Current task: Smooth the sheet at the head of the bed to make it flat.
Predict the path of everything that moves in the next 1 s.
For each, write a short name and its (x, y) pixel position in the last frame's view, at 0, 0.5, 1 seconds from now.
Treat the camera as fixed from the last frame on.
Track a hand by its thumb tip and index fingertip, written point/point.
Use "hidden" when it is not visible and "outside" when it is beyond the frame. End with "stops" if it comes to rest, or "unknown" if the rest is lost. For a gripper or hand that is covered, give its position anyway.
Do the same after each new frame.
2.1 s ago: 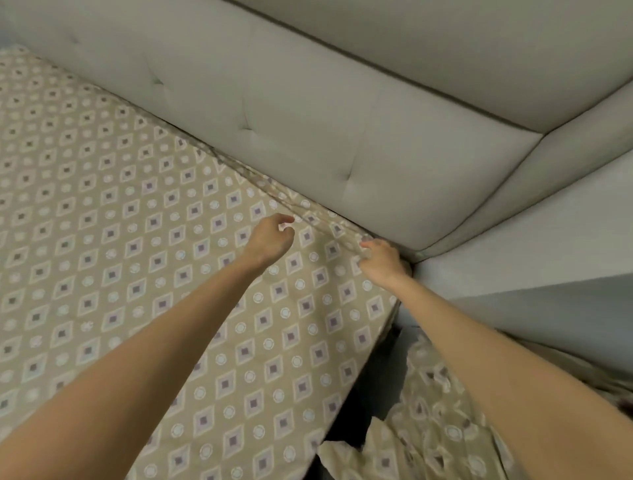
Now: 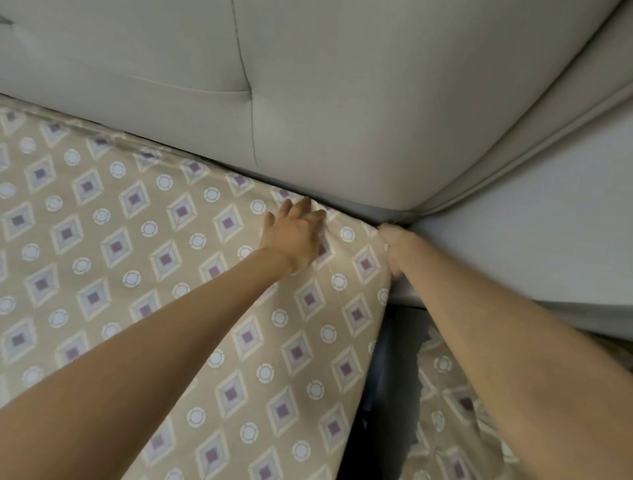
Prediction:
beige diamond-patterned bed sheet: (188, 267) (197, 270) (165, 280)
left hand: (316, 230)/(323, 205) (323, 235)/(326, 198) (298, 226)/(304, 199)

